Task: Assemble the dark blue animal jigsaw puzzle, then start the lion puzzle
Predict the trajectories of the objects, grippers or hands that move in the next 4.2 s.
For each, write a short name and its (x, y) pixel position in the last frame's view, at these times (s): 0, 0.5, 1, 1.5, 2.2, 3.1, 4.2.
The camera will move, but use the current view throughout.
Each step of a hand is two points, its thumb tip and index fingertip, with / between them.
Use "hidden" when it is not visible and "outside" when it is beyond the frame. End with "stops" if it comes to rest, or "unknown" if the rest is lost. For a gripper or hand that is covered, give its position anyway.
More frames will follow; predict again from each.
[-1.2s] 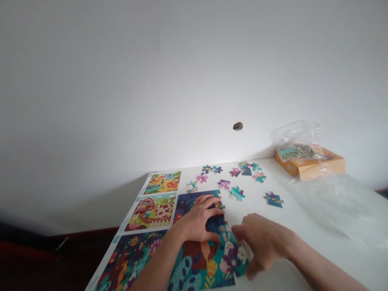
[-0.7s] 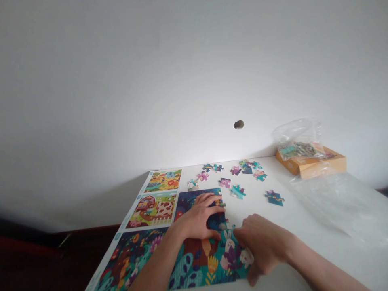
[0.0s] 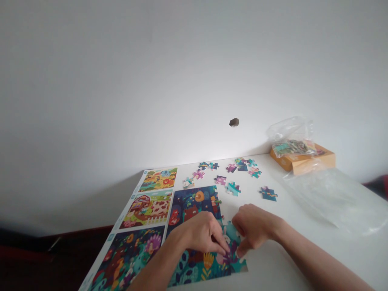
left hand: (228, 256)/(233, 254) (229, 259)/(233, 254) (228, 257)/(232, 253) (227, 257)/(231, 253) (226, 256)/(231, 256) (226, 256)/(231, 253) (214, 205)/(217, 191)
right hand: (240, 260)/(244, 237) (239, 261)/(244, 236) (239, 261)/(244, 237) (238, 262)/(243, 237) (229, 252)/(240, 228) (230, 225)/(239, 215) (229, 200)/(229, 194)

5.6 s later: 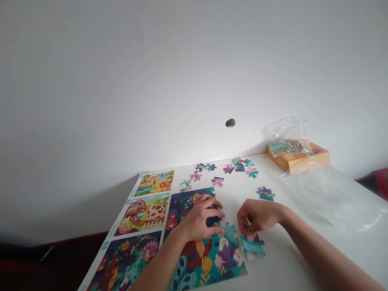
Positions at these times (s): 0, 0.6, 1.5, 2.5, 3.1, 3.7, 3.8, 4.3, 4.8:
turquoise elephant puzzle piece: (252, 246) (244, 235) stops
teal puzzle piece with white rabbit body: (185, 185) (185, 185) (185, 185) (185, 185) (185, 185) (189, 184) (190, 184) (203, 191) (222, 214)
left hand: (224, 234)/(225, 219) (224, 234)/(225, 220) (224, 230)/(232, 229) (221, 226)/(234, 234) (187, 193)/(186, 187) (186, 192)/(187, 182) (186, 191)/(186, 180) (201, 193)/(200, 182) (220, 219)/(221, 204)
right hand: (251, 243)/(244, 235) (243, 231)/(240, 224) (243, 227)/(237, 221) (235, 217)/(235, 215) (234, 210)/(234, 211) (233, 210)/(234, 211) (233, 210)/(233, 210) (226, 203)/(222, 195) (228, 211)/(229, 212)

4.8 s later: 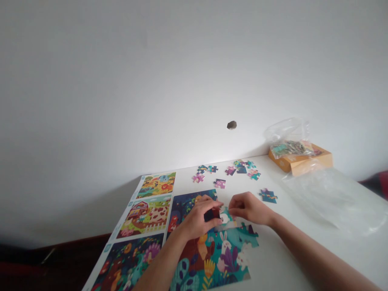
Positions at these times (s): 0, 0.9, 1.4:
teal puzzle piece with white rabbit body: (225, 216) (259, 262) (256, 261)
left hand: (222, 222)/(224, 206) (224, 237)/(228, 228) (224, 236)/(228, 229)
right hand: (230, 213)/(232, 214) (259, 252)/(266, 252) (257, 251)/(266, 251)

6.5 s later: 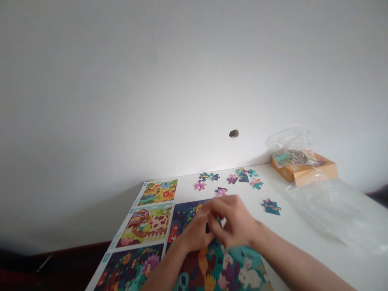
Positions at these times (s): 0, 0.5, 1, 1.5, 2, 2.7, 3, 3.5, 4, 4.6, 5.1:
purple owl face puzzle piece: (221, 192) (225, 197) (227, 202) (231, 199) (219, 211) (218, 207) (218, 207) (218, 207) (228, 195) (242, 187) (242, 187)
teal and pink puzzle piece: (256, 184) (256, 184) (256, 184) (256, 184) (256, 184) (256, 184) (256, 184) (256, 184) (256, 184) (257, 184) (221, 211)
left hand: (218, 228)/(223, 215) (212, 215)/(218, 213) (213, 215)/(219, 212) (213, 215)/(219, 204) (219, 220)/(219, 202) (218, 217)/(216, 201) (217, 215)/(216, 200) (215, 213)/(216, 199) (214, 211)/(215, 198) (213, 211)/(217, 202) (215, 216)/(219, 200)
right hand: (211, 219)/(206, 215) (227, 202)/(228, 202) (229, 206)/(226, 202) (232, 202)/(227, 194) (223, 210)/(222, 203) (226, 217)/(220, 201) (226, 217)/(220, 201) (225, 217)/(220, 201) (233, 201)/(229, 194) (256, 185)/(260, 178) (229, 225)/(220, 205)

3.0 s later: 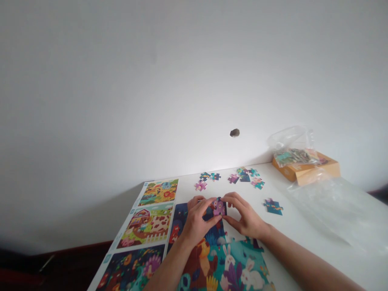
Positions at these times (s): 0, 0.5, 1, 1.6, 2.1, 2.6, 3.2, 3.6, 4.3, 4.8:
purple owl face puzzle piece: (219, 207) (219, 207) (230, 195) (244, 187) stops
teal and pink puzzle piece: (258, 183) (258, 183) (258, 183) (258, 184) (222, 211) (223, 212) (221, 209) (221, 209) (225, 202) (228, 199)
left hand: (218, 215)/(217, 200) (216, 213)/(217, 199) (215, 211)/(216, 198) (214, 211)/(218, 202) (216, 216)/(220, 200) (217, 217)/(220, 204) (217, 216)/(213, 210) (217, 214)/(213, 208) (206, 207)/(215, 206) (208, 209)/(217, 210)
right hand: (227, 217)/(221, 200) (226, 217)/(221, 201) (234, 201)/(230, 194) (257, 184)/(261, 177) (230, 225)/(221, 205) (233, 222)/(221, 205) (229, 218)/(222, 201) (230, 216)/(223, 202) (231, 208)/(228, 207) (232, 204)/(230, 203)

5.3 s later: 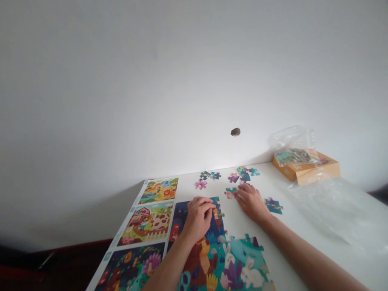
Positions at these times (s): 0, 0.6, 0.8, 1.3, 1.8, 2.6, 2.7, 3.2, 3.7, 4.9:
pink and purple puzzle piece: (201, 184) (201, 184) (201, 185) (206, 191) (206, 191) (200, 191) (200, 191) (201, 191) (214, 190) (233, 202)
left hand: (209, 208)/(217, 209) (207, 206)/(205, 192) (207, 205)/(205, 191) (205, 204)/(206, 194) (204, 204)/(207, 197) (199, 201)/(203, 198) (198, 201)/(202, 196) (198, 201)/(201, 194) (204, 205)/(212, 196) (219, 225)/(222, 210)
right hand: (237, 196)/(234, 194) (235, 203)/(227, 195) (234, 204)/(227, 197) (236, 201)/(230, 195) (237, 201)/(231, 193) (237, 201)/(231, 193) (237, 201)/(231, 193) (237, 201)/(231, 193) (232, 203)/(224, 192) (235, 210)/(230, 194)

